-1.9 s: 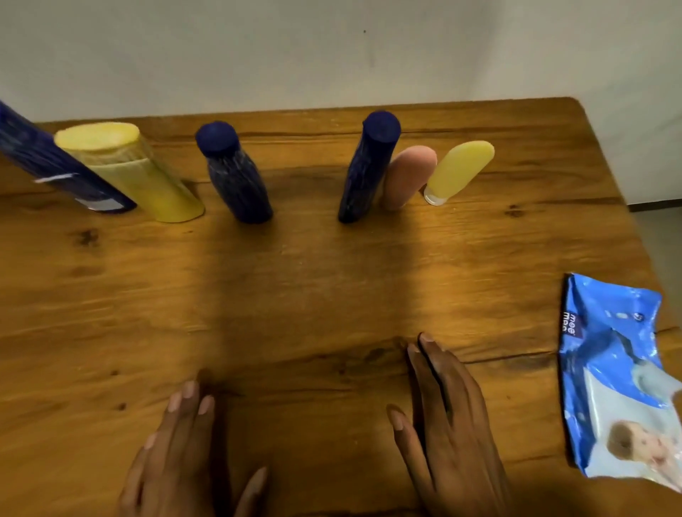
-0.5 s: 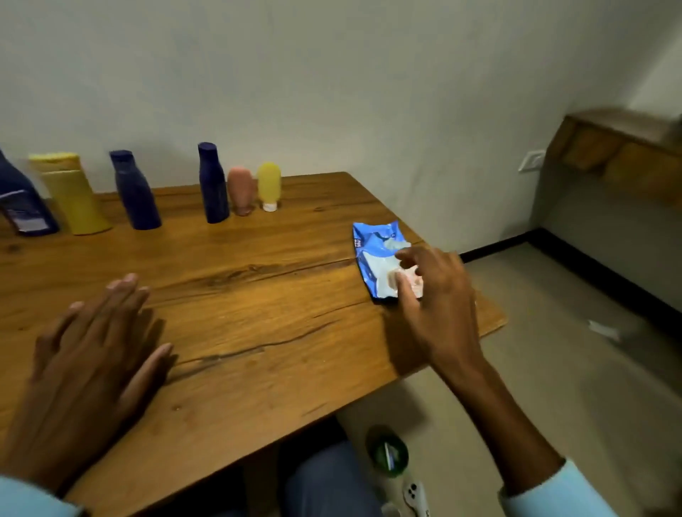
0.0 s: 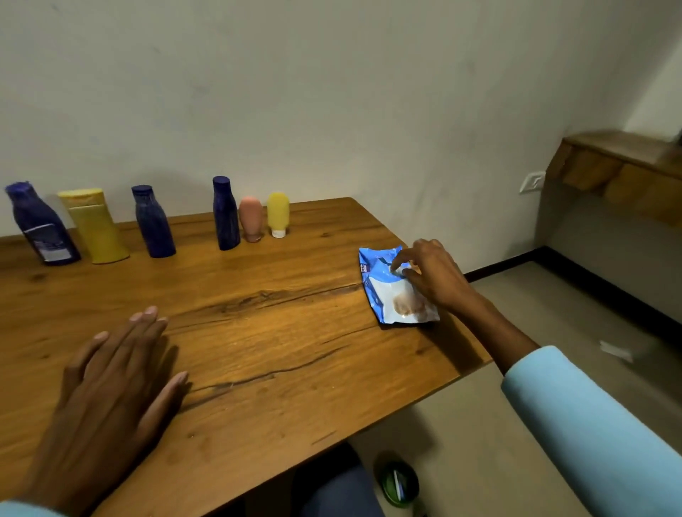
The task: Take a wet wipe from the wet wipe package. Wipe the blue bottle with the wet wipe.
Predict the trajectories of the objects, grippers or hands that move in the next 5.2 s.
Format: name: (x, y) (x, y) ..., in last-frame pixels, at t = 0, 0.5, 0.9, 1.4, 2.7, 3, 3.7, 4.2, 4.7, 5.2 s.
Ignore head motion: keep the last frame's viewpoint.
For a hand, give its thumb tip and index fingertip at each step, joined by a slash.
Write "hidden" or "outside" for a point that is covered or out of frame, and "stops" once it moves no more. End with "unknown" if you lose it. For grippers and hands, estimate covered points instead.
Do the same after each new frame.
plain blue bottle: (226, 216) (226, 216) (226, 216) (226, 216) (229, 318) (231, 333) (242, 324) (249, 338) (239, 329) (253, 339)
white wet wipe: (401, 270) (398, 268) (410, 222) (299, 308) (298, 322) (281, 321) (230, 360) (250, 343) (225, 360) (246, 389)
right hand: (403, 269)/(395, 266) (396, 269)/(400, 264) (424, 206)/(429, 201) (304, 309)/(302, 308) (307, 321)/(301, 316) (292, 308)/(288, 303) (240, 370)/(237, 358) (262, 348)/(256, 339) (234, 362)/(221, 346) (245, 392)/(239, 379)

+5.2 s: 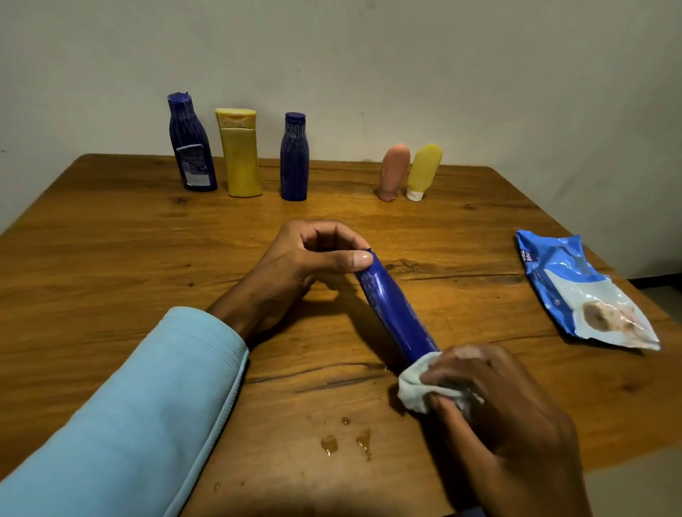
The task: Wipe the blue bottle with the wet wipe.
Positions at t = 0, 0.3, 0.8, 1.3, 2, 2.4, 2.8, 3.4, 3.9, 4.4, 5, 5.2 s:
plain blue bottle: (400, 317) (375, 272) (399, 324) (394, 317) (408, 348) (397, 351) (394, 361) (394, 352) (398, 369) (399, 359) (408, 382) (402, 378)
white wet wipe: (426, 386) (382, 307) (432, 383) (413, 334) (416, 323) (426, 364) (436, 429) (420, 395) (405, 335) (440, 419) (443, 353) (444, 358)
left hand: (364, 259)/(366, 252) (364, 260)/(365, 253) (354, 266)/(369, 251) (357, 275)/(370, 254) (353, 291)/(376, 245) (353, 293)/(374, 272) (367, 292)/(382, 276) (381, 289)/(364, 293) (385, 291)/(352, 297) (378, 287)/(352, 307) (381, 276)/(374, 305) (379, 304)/(379, 307)
right hand: (434, 393)/(427, 373) (390, 319)/(385, 298) (445, 389)/(432, 370) (422, 346)/(411, 330) (420, 333)/(417, 311) (434, 368)/(429, 351) (442, 438)/(427, 411) (421, 397)/(409, 384) (392, 341)/(389, 315) (446, 453)/(425, 412) (432, 348)/(425, 333) (438, 345)/(430, 332)

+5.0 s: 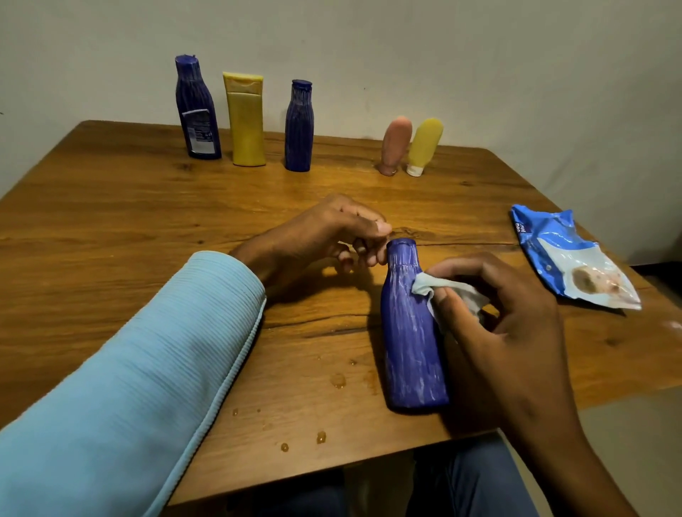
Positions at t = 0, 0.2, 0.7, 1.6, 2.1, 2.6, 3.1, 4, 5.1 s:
plain blue bottle: (411, 328) (406, 325) (420, 339) (429, 347) (422, 335) (419, 346) (417, 345) (414, 339) (398, 344)
white wet wipe: (448, 292) (448, 299) (444, 258) (424, 272) (443, 351) (424, 289) (488, 345) (490, 353) (493, 337)
left hand: (388, 228)/(382, 255) (386, 254)/(385, 258) (390, 261)/(415, 248) (391, 273)/(407, 265) (389, 268)/(401, 256) (383, 275)/(404, 261) (376, 271)/(403, 259) (380, 263)/(398, 258) (380, 265)/(398, 259)
right hand: (436, 290)/(431, 273) (441, 289)/(435, 275) (434, 254)/(431, 240) (422, 264)/(421, 249) (455, 359)/(440, 344) (429, 297)/(415, 275) (502, 326)/(497, 316) (481, 352)/(470, 337) (481, 327)/(471, 312)

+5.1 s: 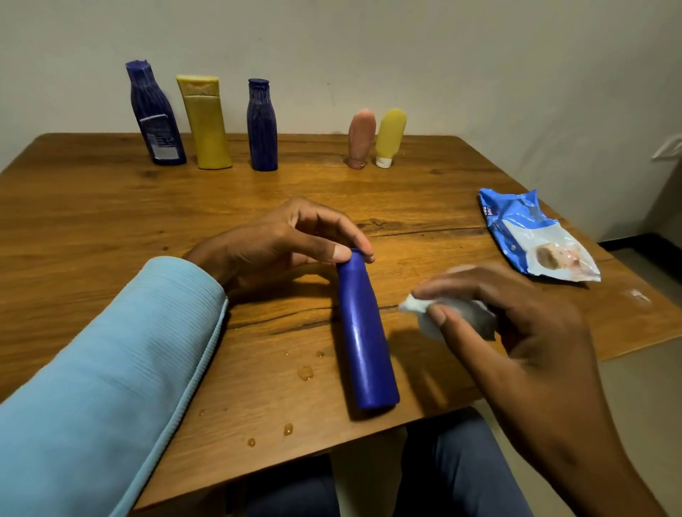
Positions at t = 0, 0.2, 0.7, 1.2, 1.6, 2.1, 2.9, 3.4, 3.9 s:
plain blue bottle: (365, 330) (368, 335) (370, 340) (379, 336) (382, 334) (384, 332) (377, 325) (376, 320) (383, 324)
white wet wipe: (442, 314) (414, 275) (402, 298) (394, 266) (443, 293) (397, 276) (391, 262) (444, 340) (436, 396)
left hand: (342, 256)/(362, 249) (343, 259)/(365, 249) (340, 264)/(362, 255) (360, 263)/(362, 259) (343, 260)/(369, 243) (345, 260)/(365, 250) (340, 256)/(367, 244) stops
right hand: (432, 306)/(420, 292) (403, 274)/(392, 249) (394, 301)/(385, 282) (378, 267)/(371, 246) (433, 285)/(429, 271) (379, 280)/(367, 264) (382, 262)/(367, 245) (437, 340)/(422, 324) (439, 399)/(422, 395)

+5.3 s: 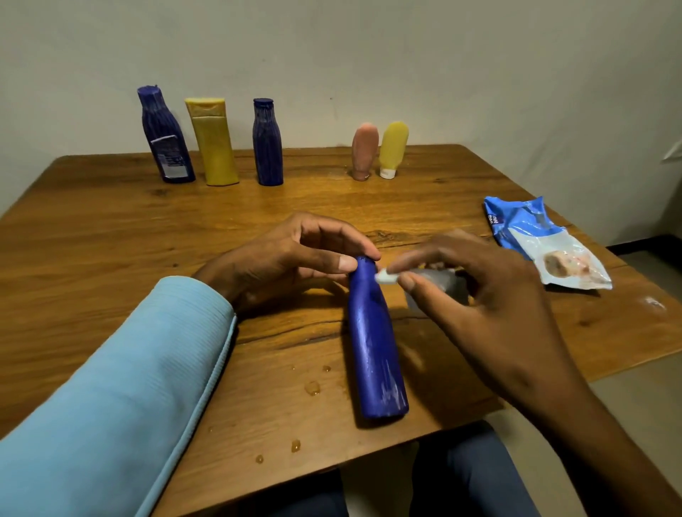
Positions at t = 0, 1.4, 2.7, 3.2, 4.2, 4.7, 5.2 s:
plain blue bottle: (375, 339) (374, 340) (370, 330) (376, 330) (386, 340) (385, 346) (399, 311)
white wet wipe: (421, 284) (425, 432) (398, 297) (421, 461) (417, 342) (485, 440) (500, 381)
left hand: (349, 265)/(372, 253) (341, 276)/(367, 260) (347, 277)/(366, 257) (342, 281)/(368, 259) (339, 292)/(372, 267) (357, 314)/(378, 269) unknown
right hand: (402, 279)/(391, 266) (434, 432)/(418, 429) (386, 293)/(374, 279) (435, 468)/(420, 460) (409, 341)/(398, 332) (478, 438)/(467, 436) unknown

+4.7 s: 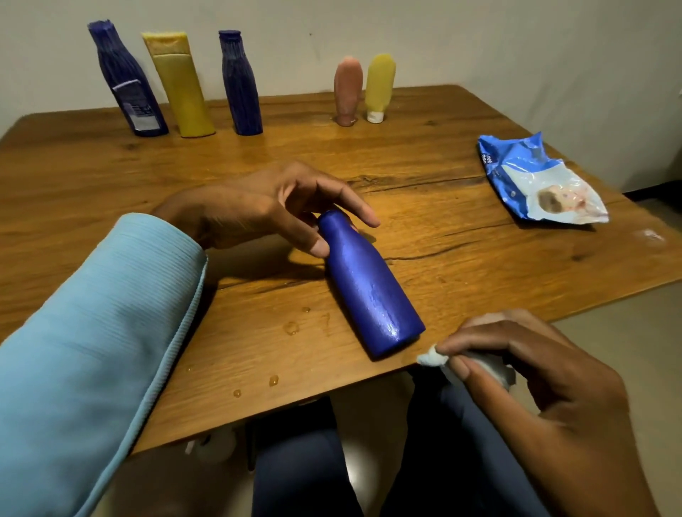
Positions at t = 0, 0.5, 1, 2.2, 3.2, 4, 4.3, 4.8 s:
plain blue bottle: (367, 286) (379, 247) (394, 204) (389, 202) (390, 221) (389, 232) (393, 226) (404, 230)
white wet wipe: (460, 364) (476, 302) (494, 235) (470, 242) (518, 234) (436, 307) (486, 303) (465, 293)

